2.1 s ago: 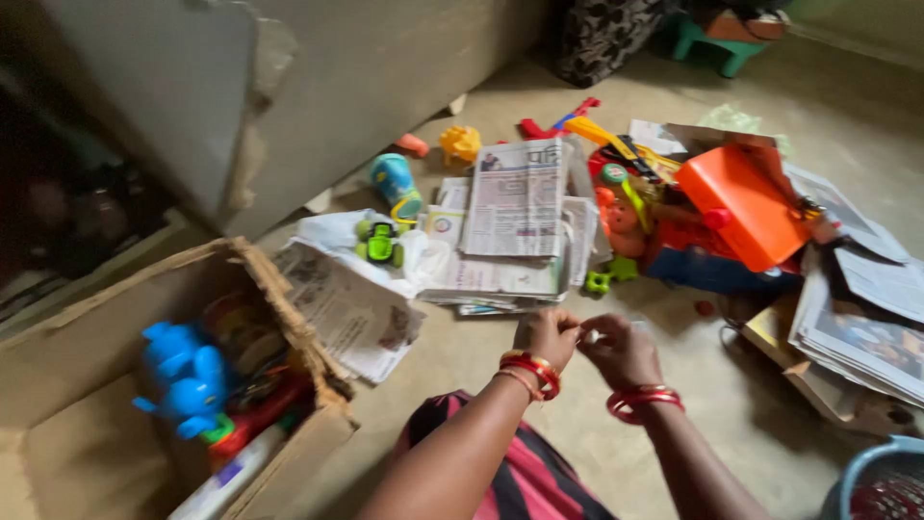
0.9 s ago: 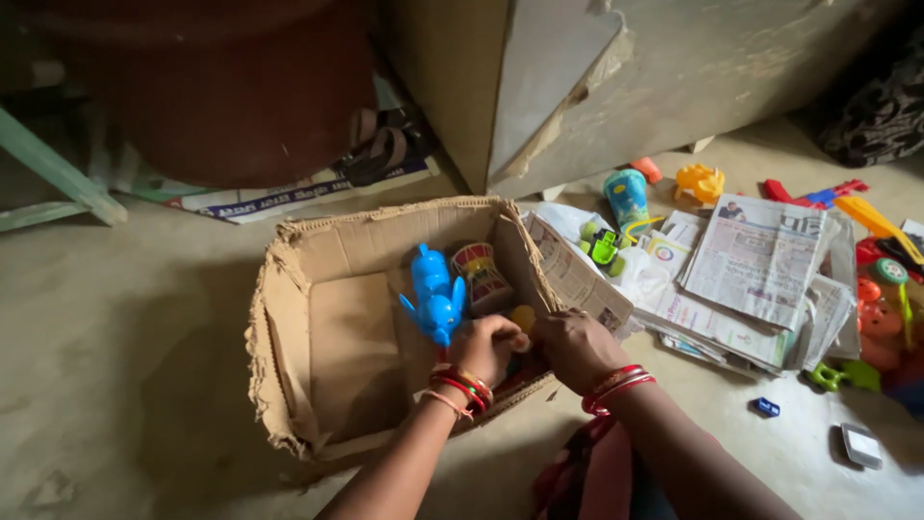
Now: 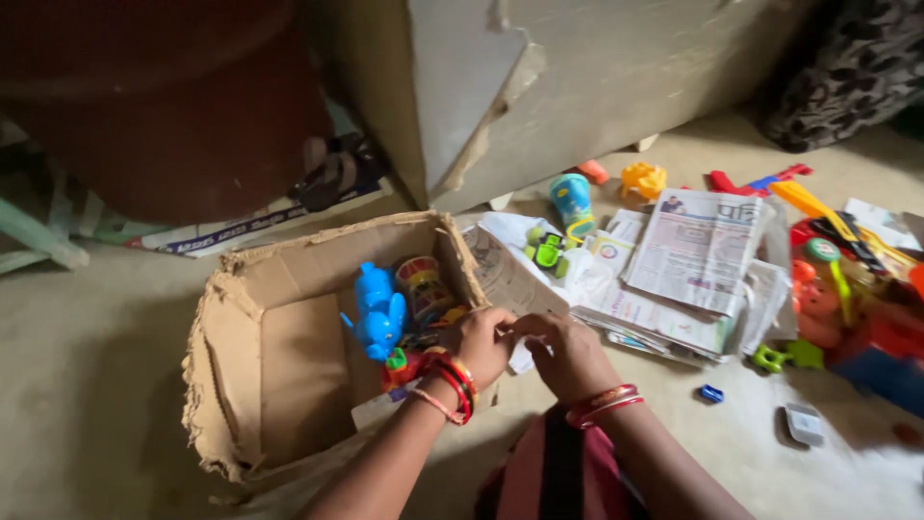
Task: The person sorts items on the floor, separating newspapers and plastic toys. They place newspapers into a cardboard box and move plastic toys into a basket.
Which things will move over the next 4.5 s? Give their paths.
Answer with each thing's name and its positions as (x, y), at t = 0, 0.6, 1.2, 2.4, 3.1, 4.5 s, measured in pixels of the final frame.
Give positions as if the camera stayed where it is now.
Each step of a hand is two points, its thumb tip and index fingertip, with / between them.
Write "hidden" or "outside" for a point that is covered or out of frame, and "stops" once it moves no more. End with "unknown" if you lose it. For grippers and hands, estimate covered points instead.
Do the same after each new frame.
small grey rectangular case: (804, 425) (818, 432) (832, 439) (534, 335) (436, 324) (435, 331)
blue toy elephant: (375, 312) (375, 312) (375, 312) (375, 312) (375, 312) (400, 307)
left hand: (519, 331)/(517, 327) (847, 408)/(859, 391) (795, 446)/(808, 416) (538, 352)/(541, 313) (429, 339)/(425, 323) (389, 300)/(375, 307)
right hand: (532, 344)/(517, 330) (858, 425)/(856, 394) (806, 476)/(828, 432) (551, 352)/(544, 325) (454, 353)/(450, 338) (449, 346)/(438, 328)

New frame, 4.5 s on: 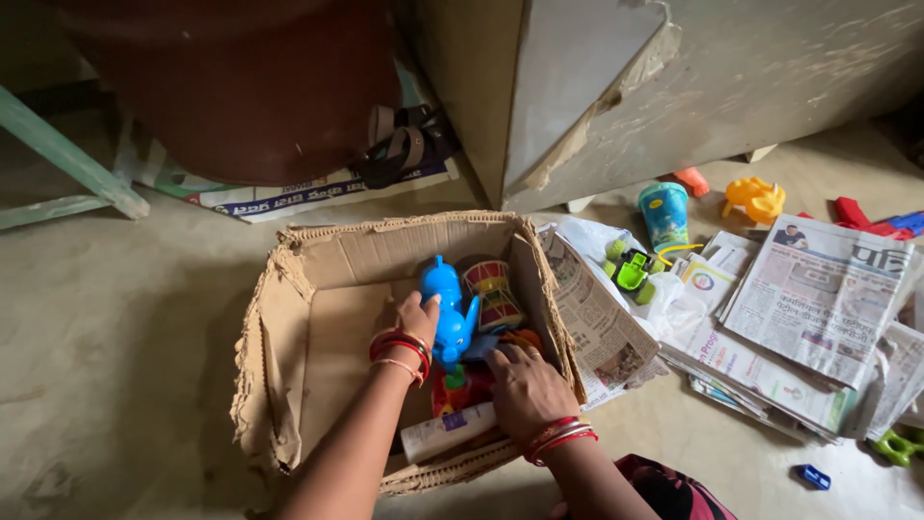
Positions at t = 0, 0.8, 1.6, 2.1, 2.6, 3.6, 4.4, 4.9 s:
blue toy elephant: (448, 311) (406, 317) stops
green toy truck: (632, 270) (632, 270) (643, 265) (636, 264) (647, 274) (618, 225) (469, 276) (472, 300)
left hand: (436, 302)/(420, 306) (584, 290)/(575, 265) (659, 299)/(650, 292) (658, 302)/(651, 251) (669, 308)/(659, 263) (643, 256)/(598, 222) (495, 289)/(446, 267) (467, 313)/(450, 278)
right hand: (503, 380)/(491, 354) (597, 322)/(595, 294) (668, 334)/(675, 351) (677, 329)/(672, 305) (688, 340)/(684, 326) (652, 265)/(660, 235) (493, 320)/(487, 270) (479, 338)/(480, 306)

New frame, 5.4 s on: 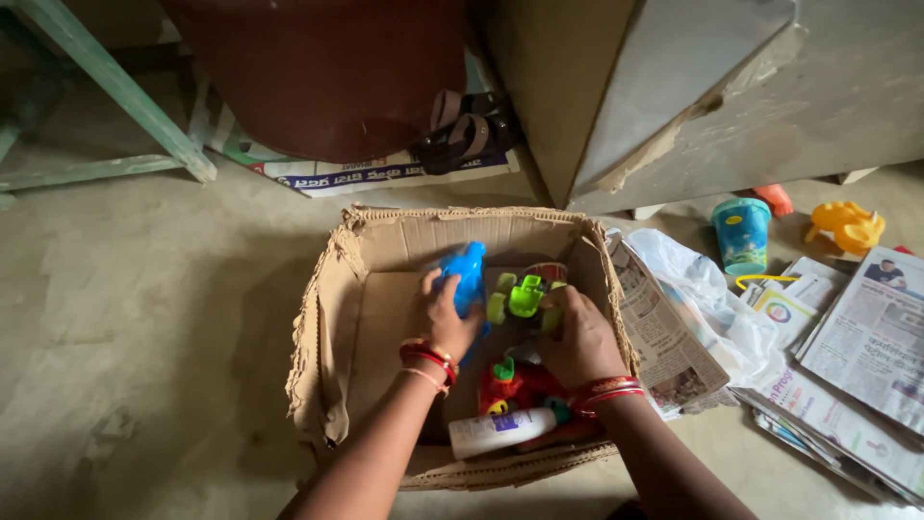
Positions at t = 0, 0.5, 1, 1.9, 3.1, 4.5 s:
blue toy elephant: (463, 286) (484, 302) (489, 297) (502, 304) (496, 298) (489, 316)
green toy truck: (524, 299) (561, 292) (566, 292) (585, 288) (557, 370) (543, 379)
left hand: (478, 303)/(457, 273) (500, 307)/(460, 280) (499, 312)/(464, 278) (505, 307)/(475, 291) (511, 308)/(461, 295) (709, 364)/(697, 308)
right hand: (540, 335)/(549, 302) (571, 330)/(592, 302) (577, 332)/(599, 303) (596, 320)/(610, 303) (594, 413)/(600, 394) (709, 365)/(714, 340)

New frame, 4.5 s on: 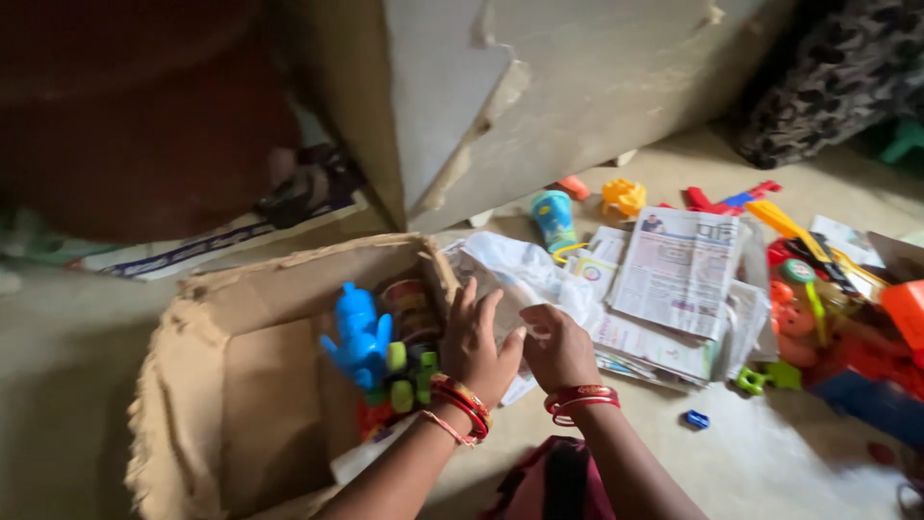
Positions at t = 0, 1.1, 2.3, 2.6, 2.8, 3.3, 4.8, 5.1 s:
white plastic bag: (531, 279) (531, 279) (543, 287) (591, 302) (724, 340) outside outside hidden
folded newspaper with black masthead: (676, 270) (684, 284) (691, 309) stops
left hand: (518, 332)/(498, 290) (699, 346)/(678, 334) (595, 377)/(575, 353) (670, 354)/(650, 343) (806, 387)/(775, 382) outside outside outside
right hand: (525, 333)/(526, 313) (712, 349)/(735, 354) (711, 380)/(713, 367) (696, 388)/(701, 371) (688, 409)/(697, 378) outside outside unknown

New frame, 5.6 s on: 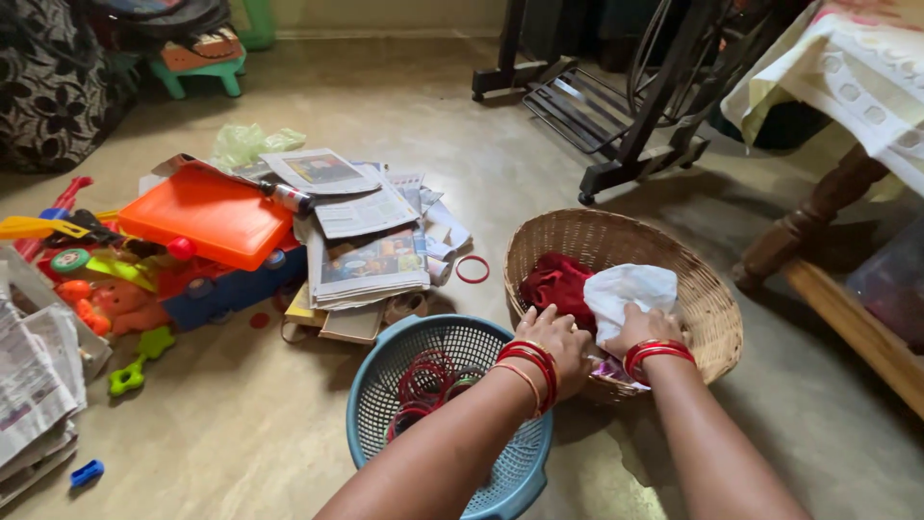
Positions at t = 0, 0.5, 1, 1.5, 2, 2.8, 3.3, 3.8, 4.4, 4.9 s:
white plastic bag: (631, 299) (639, 344) hidden hidden hidden hidden hidden hidden hidden hidden
folded newspaper with black masthead: (26, 373) (26, 373) (26, 373) (20, 382) (58, 378) outside outside outside outside outside
left hand: (593, 364)/(583, 346) (477, 350)/(473, 303) (159, 455)/(139, 389) outside outside outside outside outside outside outside
right hand: (603, 344)/(629, 310) (474, 336)/(500, 301) (171, 440)/(188, 391) outside (3, 444)/(46, 384) outside outside outside outside outside

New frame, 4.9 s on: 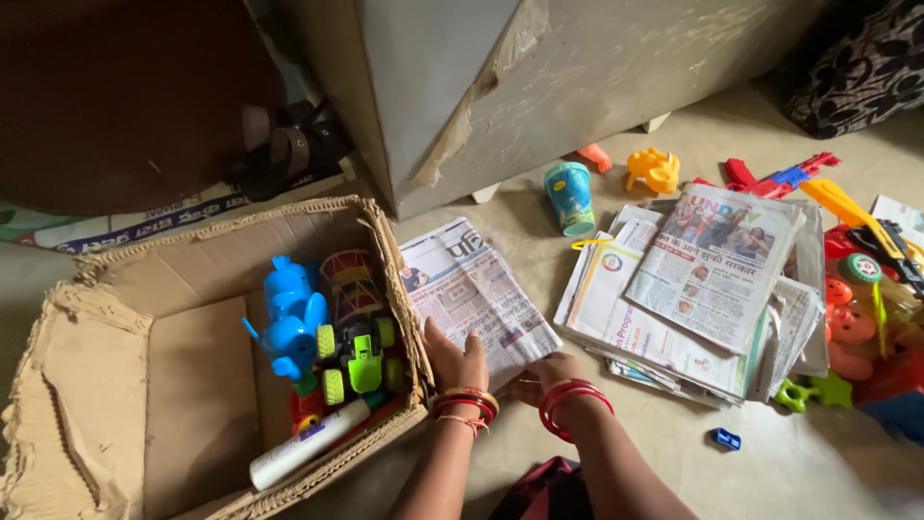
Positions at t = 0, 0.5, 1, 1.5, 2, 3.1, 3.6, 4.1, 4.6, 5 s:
folded newspaper with black masthead: (471, 305) (468, 297) (465, 299) (478, 309) (475, 325) stops
folded newspaper with colourful Sunday header: (713, 266) (713, 266) (713, 266) (713, 266) (751, 260) outside outside (757, 415) (751, 362) (564, 272)
left hand: (473, 332)/(424, 317) (478, 336)/(437, 314) (463, 341)/(451, 323) (472, 361)/(462, 333) (653, 326)/(638, 297) (773, 384)/(770, 354) (779, 421)/(796, 401) (634, 398)/(630, 377) (604, 379)/(598, 374) (540, 339)/(502, 309)
right hand: (526, 365)/(522, 362) (507, 410)/(502, 398) (510, 334)/(536, 308) (539, 352)/(552, 330) (692, 332)/(699, 315) (917, 462)/(892, 466) outside (748, 432)/(754, 423) (727, 427)/(731, 414) (621, 309)/(612, 293)

